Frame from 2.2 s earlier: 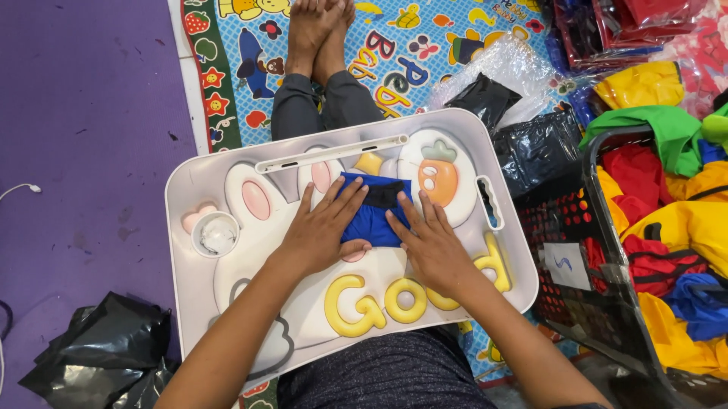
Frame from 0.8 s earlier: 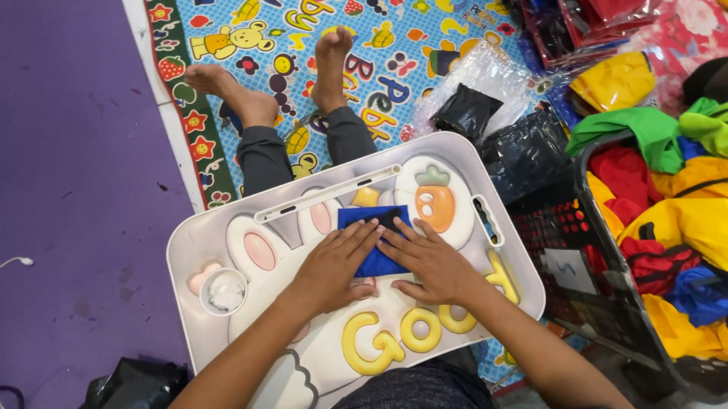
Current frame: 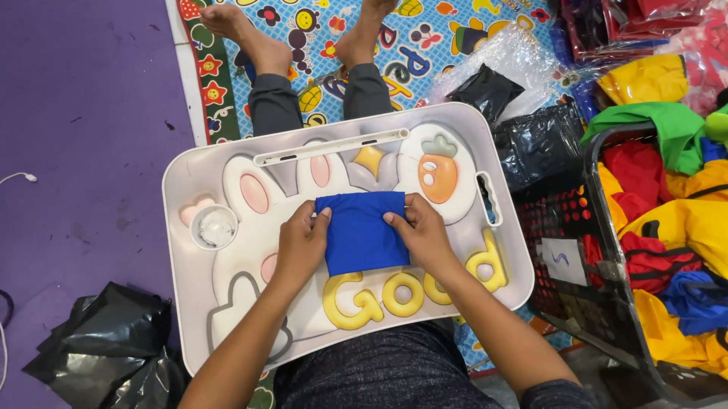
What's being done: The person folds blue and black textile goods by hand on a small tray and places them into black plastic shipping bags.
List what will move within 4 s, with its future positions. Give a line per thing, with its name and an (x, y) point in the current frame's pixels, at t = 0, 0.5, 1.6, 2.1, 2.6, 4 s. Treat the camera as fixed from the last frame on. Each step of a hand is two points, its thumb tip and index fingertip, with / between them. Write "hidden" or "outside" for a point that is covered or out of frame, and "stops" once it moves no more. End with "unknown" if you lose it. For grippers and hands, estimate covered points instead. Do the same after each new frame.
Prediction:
folded blue and black cloth: (363, 232) (364, 230) (352, 235) (358, 238) (357, 242) (354, 258)
left hand: (322, 209)/(329, 213) (378, 237)/(361, 199) (387, 262)/(373, 213) (385, 259)/(385, 220) (387, 261)/(378, 225) (313, 78)/(298, 51)
right hand: (385, 214)/(390, 206) (396, 214)/(407, 189) (367, 259)/(364, 214) (514, 140)/(512, 123) (526, 119)/(519, 124) (563, 32)/(571, 32)

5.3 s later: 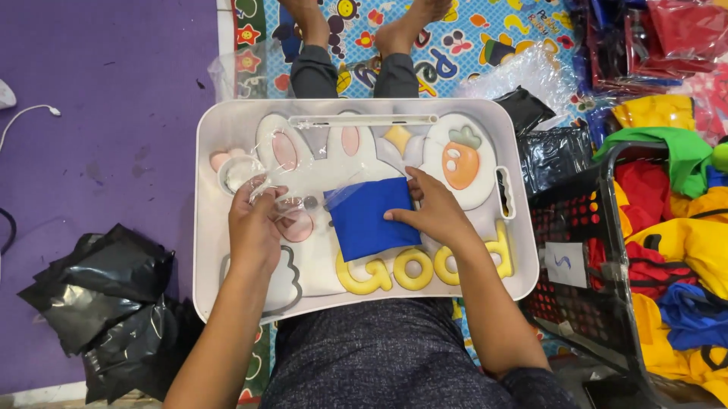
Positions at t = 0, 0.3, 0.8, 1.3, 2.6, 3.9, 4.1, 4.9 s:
folded blue and black cloth: (373, 217) (369, 226) (429, 227) (424, 244) (416, 216) (417, 225) (414, 226) (405, 204)
clear plastic bag: (273, 148) (250, 155) (279, 174) (300, 175) (320, 169) (358, 156) (354, 158) (378, 131)
left hand: (270, 191)/(262, 179) (274, 189)/(255, 177) (292, 217)/(260, 203) (417, 269)/(387, 214) (344, 213)/(346, 204) (386, 167)/(383, 170) (397, 167)/(393, 167) (358, 198)/(321, 187)
right hand: (385, 220)/(409, 173) (381, 229)/(400, 192) (437, 226)/(465, 199) (439, 242)/(460, 205) (409, 218)/(433, 200) (415, 220)/(430, 203) (414, 219)/(431, 204) (420, 211)/(432, 188)

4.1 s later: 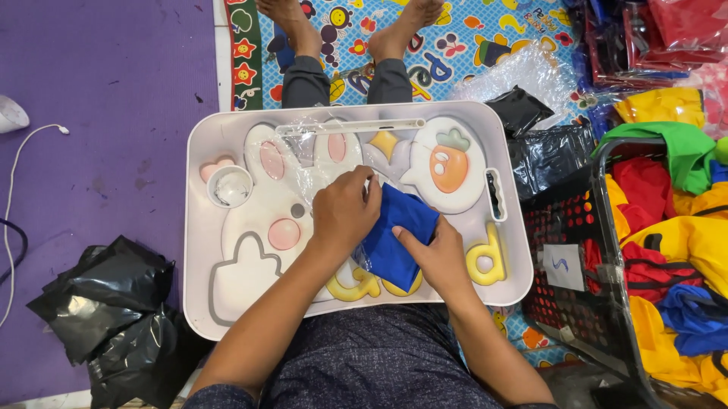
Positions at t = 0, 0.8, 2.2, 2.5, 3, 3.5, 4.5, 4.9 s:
folded blue and black cloth: (394, 235) (384, 214) (385, 184) (389, 179) (389, 189) (368, 232) (324, 226) (309, 199)
clear plastic bag: (325, 170) (347, 143) (392, 198) (393, 210) (397, 222) (390, 249) (359, 234) (356, 183)
left hand: (373, 177)/(370, 177) (334, 209)/(296, 200) (395, 245)/(373, 202) (410, 273)/(384, 209) (356, 286)/(368, 209) (337, 231)/(361, 197) (320, 218)/(325, 198) (299, 189)/(295, 179)
right hand: (392, 229)/(412, 212) (398, 220)/(412, 196) (414, 223)/(420, 212) (416, 221)/(423, 204) (422, 217)/(424, 188) (409, 241)/(405, 235) (402, 265)/(378, 250) (510, 202)/(504, 188)

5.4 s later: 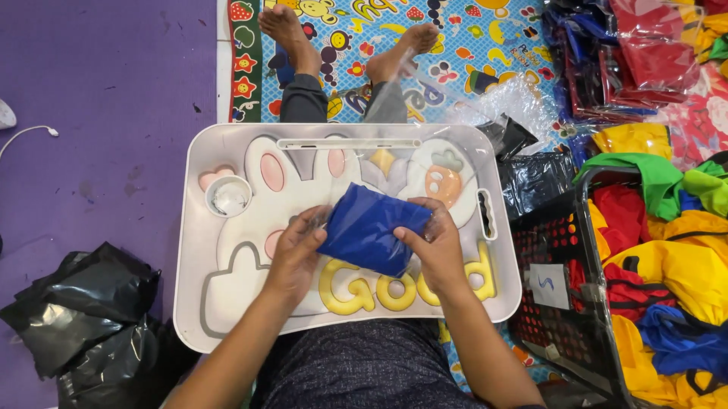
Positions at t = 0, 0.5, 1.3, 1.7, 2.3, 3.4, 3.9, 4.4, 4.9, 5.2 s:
folded blue and black cloth: (374, 229) (367, 243) (362, 245) (358, 248) (363, 247) (374, 247) (363, 217) (360, 212) stops
clear plastic bag: (390, 187) (361, 208) (359, 212) (355, 213) (357, 212) (369, 228) (361, 207) (358, 203) stops
left hand: (324, 227)/(325, 205) (322, 222)/(300, 202) (363, 258)/(360, 216) (362, 259)/(361, 218) (360, 260)/(360, 218) (322, 253)/(335, 240) (313, 221)/(316, 222) (307, 211)/(312, 206) (303, 211)/(308, 204) (303, 216)/(301, 203)
right hand: (391, 231)/(412, 199) (408, 229)/(433, 200) (364, 266)/(364, 219) (363, 268)/(362, 222) (369, 292)/(364, 233) (399, 271)/(394, 227) (392, 223)/(395, 211) (394, 215)/(397, 197) (391, 203)/(396, 189) (401, 200)/(412, 187)

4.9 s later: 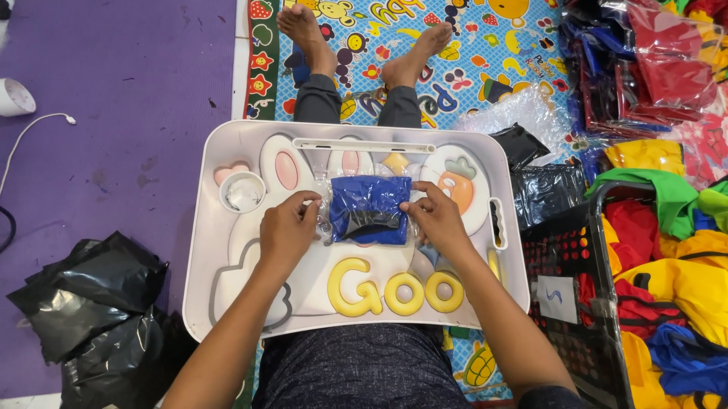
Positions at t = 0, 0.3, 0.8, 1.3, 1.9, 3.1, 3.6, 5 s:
black plastic shipping bag: hidden hidden hidden hidden hidden hidden (511, 182) (534, 160)
left hand: (316, 208)/(321, 202) (316, 213)/(314, 200) (369, 218)/(365, 181) (368, 219)/(364, 183) (360, 218)/(364, 186) (365, 212)/(367, 186) (356, 207)/(360, 188) (356, 209)/(363, 192)
right hand: (404, 205)/(409, 191) (414, 202)/(425, 189) (372, 221)/(376, 183) (369, 223)/(372, 185) (374, 224)/(376, 184) (499, 207)/(502, 201) (519, 209)/(515, 205) (565, 138)/(569, 131)

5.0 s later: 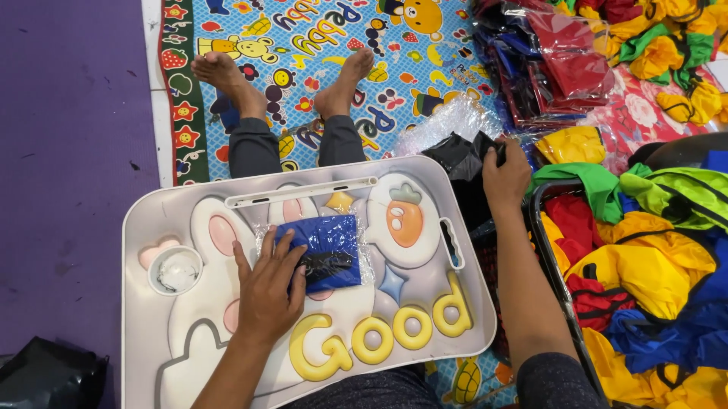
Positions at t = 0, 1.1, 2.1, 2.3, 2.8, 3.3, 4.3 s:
folded blue and black cloth: (317, 252) (316, 254) (379, 247) (361, 260) (347, 328) (348, 346) (338, 346)
clear plastic bag: (317, 247) (315, 248) (379, 242) (357, 258) (346, 322) (346, 340) (338, 348)
black plastic shipping bag: (470, 176) (184, 243) (218, 262) (219, 260) stops
left hand: (301, 268)/(304, 249) (232, 289)/(192, 260) (263, 324)/(235, 299) (321, 326)/(289, 277) (343, 348)/(340, 298) (341, 356)/(335, 302) (269, 283)/(269, 281)
right hand: (493, 151)/(496, 144) (350, 240)/(375, 220) (399, 261)/(432, 219) (379, 275)/(413, 232) (385, 334)/(370, 263) (364, 348)/(372, 298) (347, 330)/(347, 306)

